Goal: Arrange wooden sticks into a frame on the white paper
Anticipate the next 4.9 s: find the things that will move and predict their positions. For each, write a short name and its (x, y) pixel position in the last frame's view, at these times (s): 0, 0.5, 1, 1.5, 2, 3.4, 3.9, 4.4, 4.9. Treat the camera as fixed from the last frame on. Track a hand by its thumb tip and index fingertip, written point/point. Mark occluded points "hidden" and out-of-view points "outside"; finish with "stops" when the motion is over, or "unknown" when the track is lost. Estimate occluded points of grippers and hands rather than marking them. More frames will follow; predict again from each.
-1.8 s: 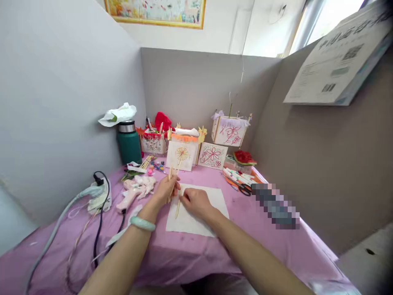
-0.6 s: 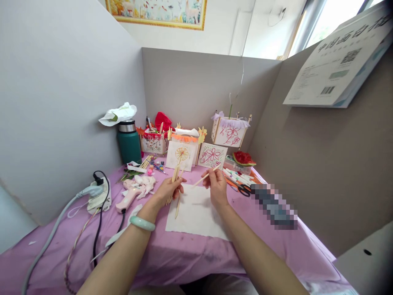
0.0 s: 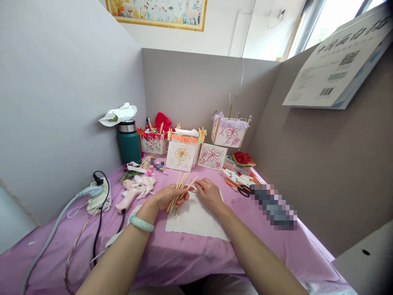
wooden stick: hidden hidden (192, 190) (209, 207) (208, 211) (208, 211) (208, 211) (208, 211) (213, 216)
bunch of wooden sticks: (177, 193) (179, 197) (179, 196) (175, 189) (177, 192) (173, 176) (145, 161) (146, 167) (146, 167)
left hand: (189, 191)/(194, 192) (192, 195)/(197, 201) (192, 193)/(196, 199) (186, 182)/(188, 186) (190, 187)/(193, 190) (173, 183)/(176, 178) (159, 165)/(157, 158) (198, 194)/(198, 196) (195, 194)/(194, 196)
right hand: (196, 184)/(193, 185) (196, 181)/(193, 185) (199, 178)/(196, 182) (203, 183)/(208, 191) (204, 179)/(210, 189) (213, 171)/(214, 180) (210, 173)/(211, 183) (213, 175)/(209, 186) (210, 201)/(210, 204)

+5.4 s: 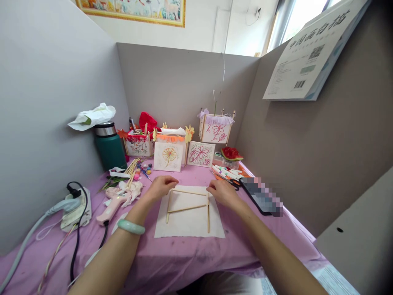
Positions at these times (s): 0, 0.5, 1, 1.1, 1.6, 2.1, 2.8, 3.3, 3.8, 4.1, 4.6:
left hand: (178, 185)/(179, 186) (172, 191)/(173, 187) (170, 192)/(171, 187) stops
right hand: (208, 189)/(208, 193) (197, 193)/(195, 194) (197, 192)/(195, 193) (196, 192)/(195, 193) (196, 191)/(194, 193) (195, 191)/(194, 193) stops

